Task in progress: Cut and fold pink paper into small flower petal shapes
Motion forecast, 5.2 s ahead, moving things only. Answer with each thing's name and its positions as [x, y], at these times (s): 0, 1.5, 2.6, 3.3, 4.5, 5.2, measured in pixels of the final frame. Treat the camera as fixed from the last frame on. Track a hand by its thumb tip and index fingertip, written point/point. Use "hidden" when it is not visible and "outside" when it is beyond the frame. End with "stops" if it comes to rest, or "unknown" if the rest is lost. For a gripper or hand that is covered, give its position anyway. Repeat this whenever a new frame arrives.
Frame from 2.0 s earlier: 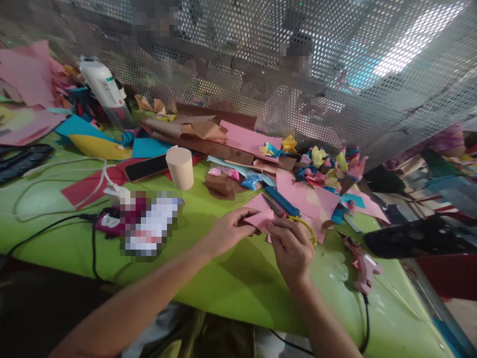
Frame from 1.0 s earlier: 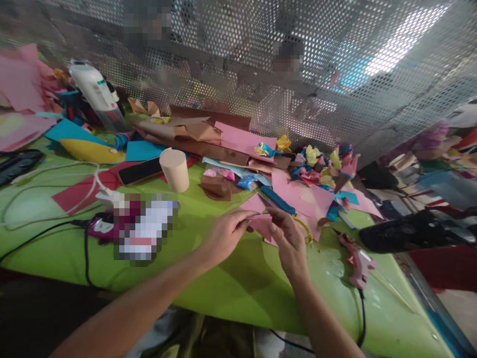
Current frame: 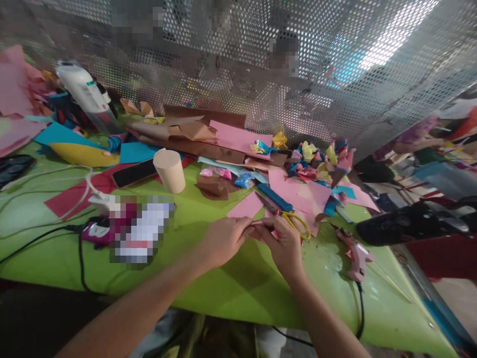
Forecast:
red-handled scissors: [277, 212] [277, 212] hidden [282, 213] [275, 250] [273, 249]
folded pink paper piece: [257, 225] [253, 220] [247, 223] [237, 219] [233, 222] [232, 223]
left hand: [252, 227]/[254, 227] [250, 216]/[249, 224] [249, 218]/[251, 220] [239, 211]/[239, 212] [239, 213]/[236, 217] [238, 215]/[237, 217]
right hand: [258, 225]/[255, 226] [258, 223]/[261, 230] [275, 212]/[271, 215] [287, 223]/[285, 207] [273, 266]/[258, 238] [266, 261]/[254, 245]

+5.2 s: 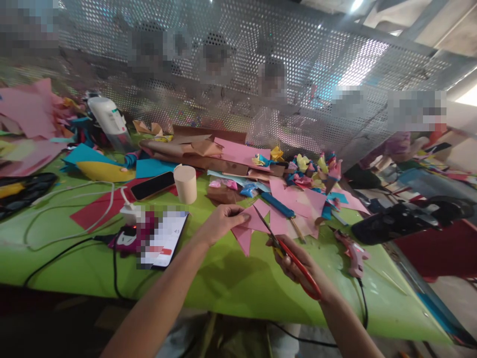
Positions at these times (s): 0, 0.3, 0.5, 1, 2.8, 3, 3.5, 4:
red-handled scissors: [283, 249] [282, 248] [282, 248] [282, 249] [279, 216] [285, 210] [282, 210] [277, 212]
folded pink paper piece: [247, 226] [247, 225] [247, 225] [249, 230] [250, 219] [250, 219] [248, 220] [252, 209]
small pink paper triangle: hidden hidden hidden hidden hidden hidden [240, 231] [230, 226]
left hand: [254, 218]/[251, 221] [253, 217]/[251, 222] [253, 218]/[250, 223] [255, 223]/[254, 226] [251, 211]/[253, 211] [252, 213]/[252, 215] [245, 213]/[240, 216] [264, 219]/[262, 218]
right hand: [281, 256]/[266, 246] [278, 256]/[267, 245] [275, 257]/[267, 246] [278, 261]/[268, 240] [278, 227]/[276, 210] [281, 223]/[277, 209] [269, 221]/[274, 205] [262, 222]/[269, 207]

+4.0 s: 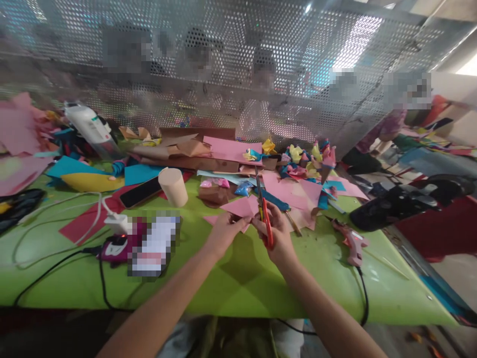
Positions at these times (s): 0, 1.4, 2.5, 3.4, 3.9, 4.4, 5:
red-handled scissors: [265, 209] [243, 232] [240, 233] [242, 233] [242, 231] [244, 228] [241, 232]
folded pink paper piece: [241, 208] [218, 199] stops
left hand: [253, 217]/[253, 215] [231, 206]/[229, 208] stops
right hand: [251, 221]/[259, 204] [251, 244]/[237, 229] [248, 244]/[237, 231] [245, 241]/[238, 232] [245, 238]/[239, 232] [248, 239]/[240, 228] [244, 241]/[239, 232]

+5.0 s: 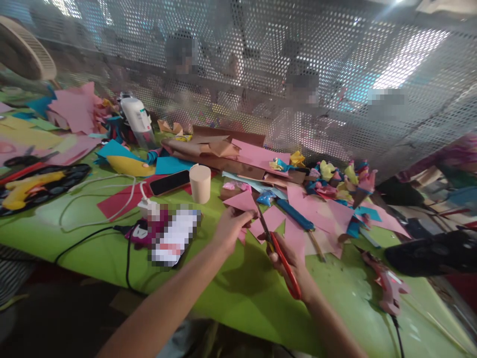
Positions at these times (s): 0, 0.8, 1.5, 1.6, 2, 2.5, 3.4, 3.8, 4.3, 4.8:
red-handled scissors: [274, 243] [284, 238] [293, 232] [318, 256] stops
folded pink paper piece: [243, 202] [240, 200] [246, 202] [252, 206] [277, 207] [272, 211] [259, 217] [259, 218] [262, 217] [263, 217]
left hand: [257, 213]/[254, 211] [255, 211]/[252, 210] [259, 212]/[259, 215] [263, 217]/[263, 220] [241, 204]/[243, 202] [235, 225]/[233, 224] [256, 226]/[260, 214] [259, 220]/[265, 217] [259, 221]/[263, 223] [258, 220]/[265, 218]
right hand: [268, 251]/[259, 241] [273, 240]/[269, 234] [295, 229]/[293, 223] [282, 222]/[276, 215] [278, 209]/[279, 213] [278, 214]/[276, 218] [267, 220]/[269, 215] [263, 220]/[269, 213] [267, 217]/[270, 222] [269, 216]/[269, 218]

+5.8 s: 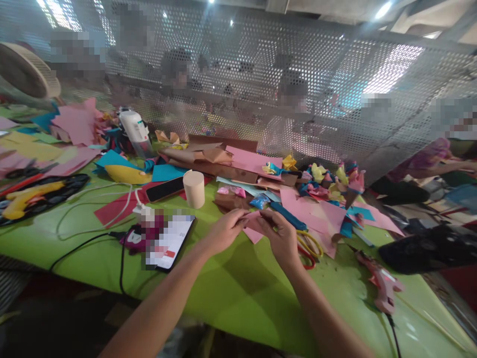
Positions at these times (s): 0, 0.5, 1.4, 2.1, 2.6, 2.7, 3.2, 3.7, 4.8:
right hand: [259, 219]/[256, 215] [264, 217]/[263, 218] [262, 218]/[262, 218] [262, 217]/[261, 217] [263, 217]/[262, 220] [261, 219]/[259, 220] [256, 223]/[257, 221] [266, 221]/[262, 223] [262, 216]/[260, 225]

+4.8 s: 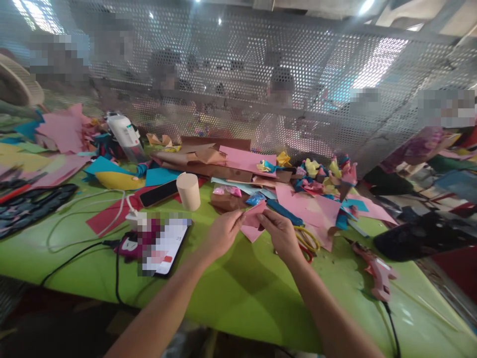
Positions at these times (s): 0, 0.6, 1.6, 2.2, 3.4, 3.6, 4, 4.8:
red-handled scissors: [302, 248] [302, 248] [302, 248] [302, 248] [292, 232] [302, 234] [266, 233] [265, 246]
folded pink paper piece: [254, 214] [257, 213] [255, 216] [245, 207] [233, 208] stops
left hand: [246, 216]/[246, 223] [245, 219]/[248, 214] [248, 219]/[248, 226] [237, 207]/[241, 220] [244, 215]/[242, 213] stops
right hand: [257, 215]/[256, 224] [256, 215]/[252, 215] [257, 214]/[260, 224] [253, 219]/[252, 222] [298, 242]/[295, 228] [301, 243]/[295, 221] [262, 240]/[252, 225] [262, 252]/[247, 237]

